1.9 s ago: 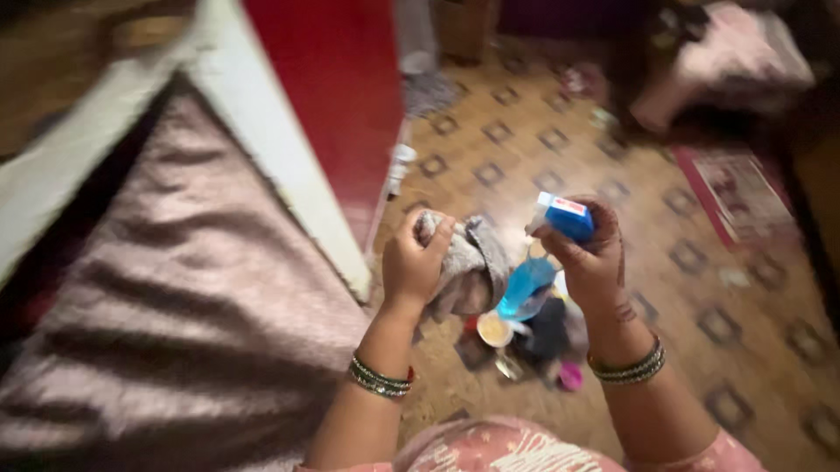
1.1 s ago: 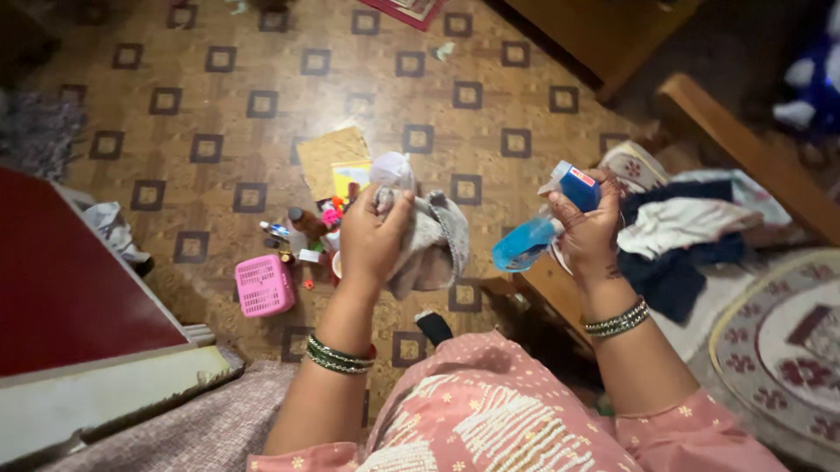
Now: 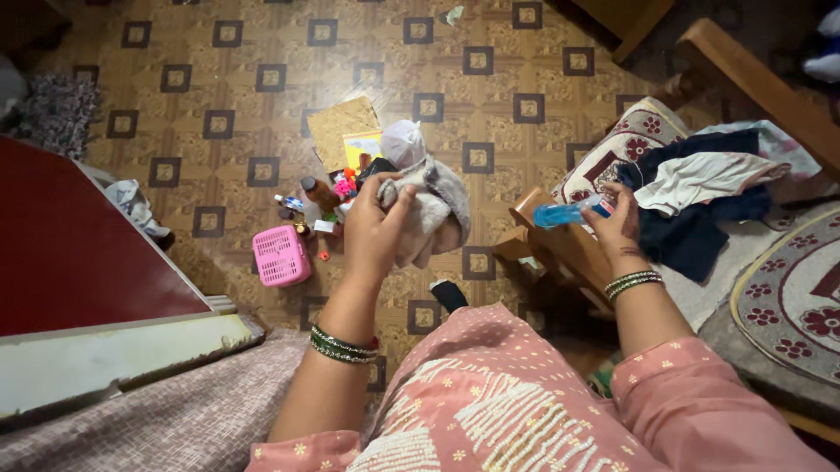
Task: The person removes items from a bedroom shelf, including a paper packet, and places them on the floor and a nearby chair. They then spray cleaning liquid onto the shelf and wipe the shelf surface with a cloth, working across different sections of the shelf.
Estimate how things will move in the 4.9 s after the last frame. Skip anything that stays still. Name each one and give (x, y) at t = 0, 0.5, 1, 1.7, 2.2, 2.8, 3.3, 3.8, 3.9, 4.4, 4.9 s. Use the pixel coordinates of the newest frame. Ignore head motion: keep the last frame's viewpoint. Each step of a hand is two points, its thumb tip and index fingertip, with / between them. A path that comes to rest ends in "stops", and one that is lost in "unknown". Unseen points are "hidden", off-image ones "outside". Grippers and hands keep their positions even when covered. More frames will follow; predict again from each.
blue spray bottle: (568, 212) (567, 216) (574, 215) (628, 215) (605, 238) (612, 234) hidden hidden hidden hidden hidden
grey and pink cleaning cloth: (428, 210) (420, 224) (421, 227) (427, 238) (449, 242) (453, 229) (347, 153) outside outside outside outside
left hand: (412, 189)/(400, 181) (403, 206)/(393, 197) (403, 207)/(392, 202) (411, 220)/(399, 212) (434, 232)/(428, 226) (439, 219)/(433, 211) (365, 150)/(333, 127) outside outside outside outside
right hand: (581, 208)/(605, 179) (579, 213)/(601, 190) (589, 220)/(610, 194) (654, 205)/(654, 195) (613, 239)/(628, 226) (623, 228)/(657, 208) (379, 208)/(350, 133) (31, 311)/outside outside outside outside

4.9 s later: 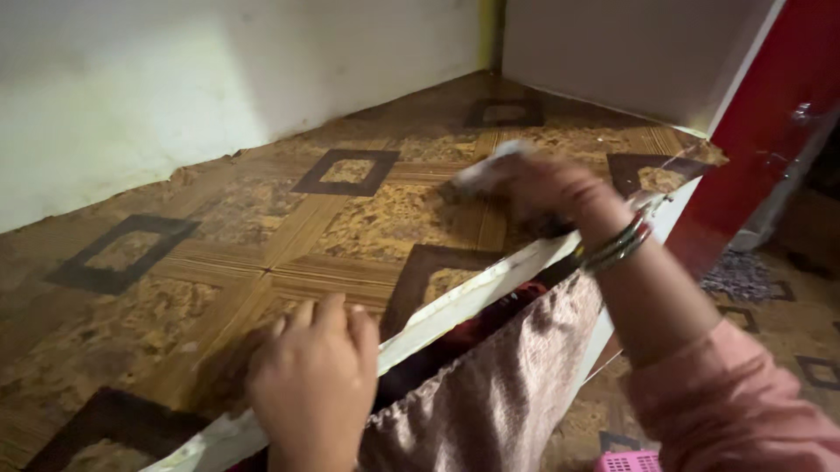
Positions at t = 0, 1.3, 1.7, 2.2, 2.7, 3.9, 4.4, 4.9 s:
grey and pink cleaning cloth: (493, 173) (630, 130) (578, 154) (457, 202) (443, 196) (399, 248) (369, 258) (340, 238)
left hand: (356, 306)/(338, 303) (447, 253)/(425, 267) (460, 250)/(438, 259) (459, 253)/(440, 258) (465, 254)/(442, 250) (363, 321)/(341, 296) (343, 330)/(353, 326) (350, 356)/(353, 327)
right hand: (480, 193)/(455, 182) (650, 112)/(628, 121) (610, 149)/(582, 156) (485, 218)/(456, 208) (469, 218)/(432, 205) (439, 276)/(396, 269) (437, 277)/(398, 270) (361, 261)/(333, 249)

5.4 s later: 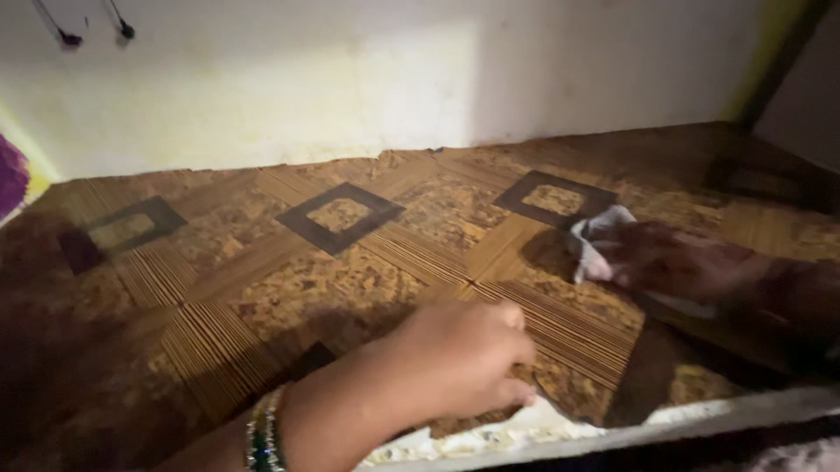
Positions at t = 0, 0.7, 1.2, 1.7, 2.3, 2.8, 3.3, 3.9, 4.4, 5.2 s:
grey and pink cleaning cloth: (602, 249) (567, 246) (519, 243) (455, 295) (398, 286) (388, 309) (396, 328) (424, 189) (371, 342) (389, 264)
left hand: (530, 406)/(522, 371) (535, 386)/(510, 356) (539, 382)/(503, 359) (538, 406)/(497, 370) (486, 425)/(480, 392) (483, 423)/(482, 396) (481, 429)/(478, 399) (480, 410)/(477, 398) (478, 431)/(480, 404) (475, 434)/(475, 405)
right hand: (598, 291)/(569, 259) (570, 288)/(541, 271) (535, 276)/(508, 254) (484, 329)/(461, 315) (429, 292)/(404, 292) (422, 313)/(400, 322) (425, 329)/(406, 342) (443, 197)/(425, 190) (417, 328)/(365, 324) (411, 286)/(395, 289)

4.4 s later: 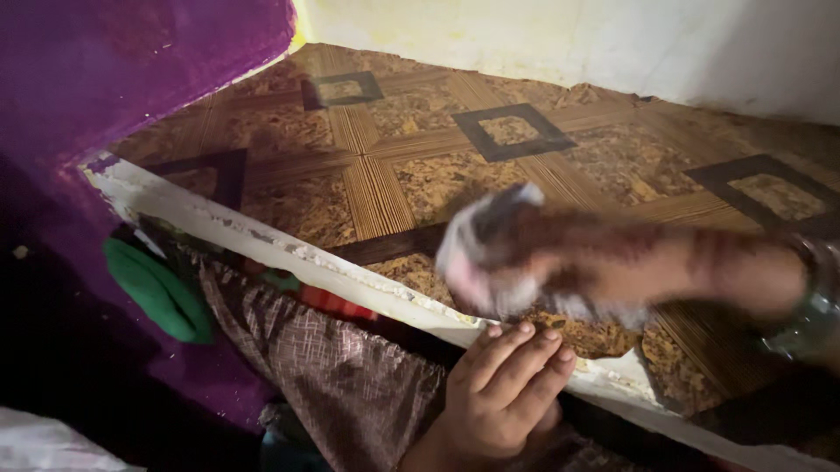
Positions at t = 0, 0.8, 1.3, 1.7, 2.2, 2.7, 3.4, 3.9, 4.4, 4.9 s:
grey and pink cleaning cloth: (490, 254) (536, 195) (517, 217) (501, 216) (494, 215) (500, 209) (529, 232) (490, 254) (456, 257) (404, 232)
left hand: (554, 374)/(568, 352) (550, 374)/(562, 351) (544, 377)/(559, 347) (543, 381)/(556, 347) (540, 380)/(556, 342) (543, 376)/(559, 339) (538, 377)/(555, 340) (431, 312)/(437, 289) (411, 295)/(403, 287) (429, 311)/(423, 291)
right hand: (537, 262)/(491, 236) (547, 224)/(531, 220) (556, 253)/(519, 232) (541, 237)/(505, 224) (522, 251)/(492, 233) (537, 227)/(503, 219) (569, 255)/(519, 246) (523, 276)/(485, 264) (493, 272)/(449, 260) (446, 250)/(406, 251)

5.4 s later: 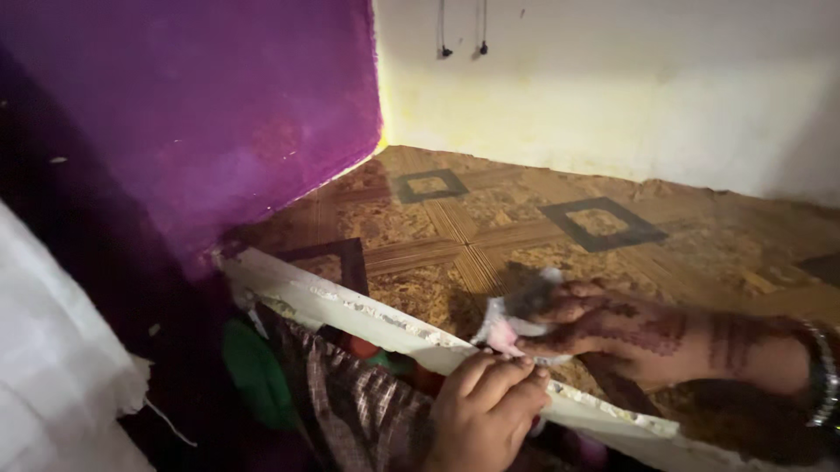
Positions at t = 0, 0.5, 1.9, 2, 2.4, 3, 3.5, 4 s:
grey and pink cleaning cloth: (522, 321) (504, 316) (467, 268) (449, 243) (432, 283) (390, 272) (351, 272) (342, 268)
left hand: (545, 399)/(543, 386) (534, 392)/(523, 384) (450, 362)/(433, 333) (448, 361)/(431, 334) (425, 348)/(399, 308) (407, 345)/(380, 316) (389, 330)/(378, 321) (319, 296)/(317, 282)
right hand: (571, 350)/(523, 340) (550, 350)/(520, 346) (515, 294)/(469, 284) (481, 271)/(447, 256) (471, 303)/(427, 298) (425, 290)/(397, 287) (393, 292)/(361, 295) (402, 261)/(356, 271)

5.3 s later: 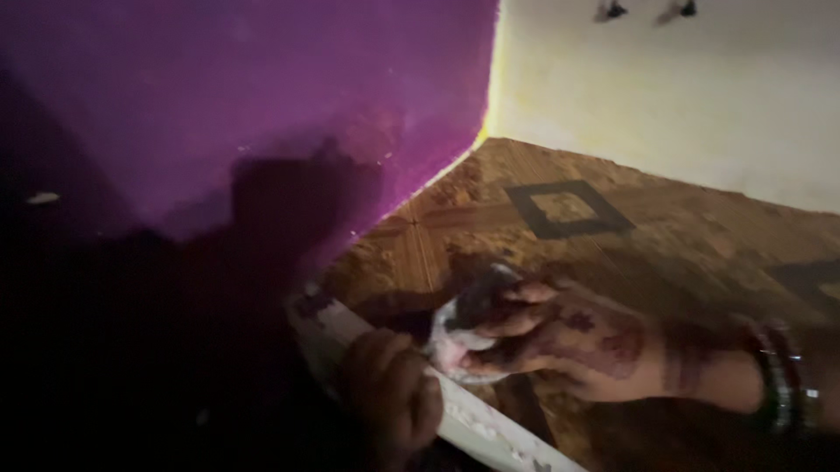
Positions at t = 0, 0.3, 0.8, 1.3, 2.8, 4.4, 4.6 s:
grey and pink cleaning cloth: (471, 328) (569, 281) (699, 325) (696, 397) (458, 181) (507, 244) (546, 219)
left hand: (432, 371)/(421, 360) (422, 358)/(411, 355) (577, 386)/(540, 367) (578, 350)/(563, 308) (477, 324)/(471, 311) (458, 301)/(469, 289) (449, 302)/(463, 285)
right hand: (540, 376)/(479, 365) (602, 341)/(561, 307) (730, 392)/(696, 340) (757, 452)/(715, 442) (477, 203)/(454, 189) (497, 278)/(498, 274) (536, 250)/(546, 246)

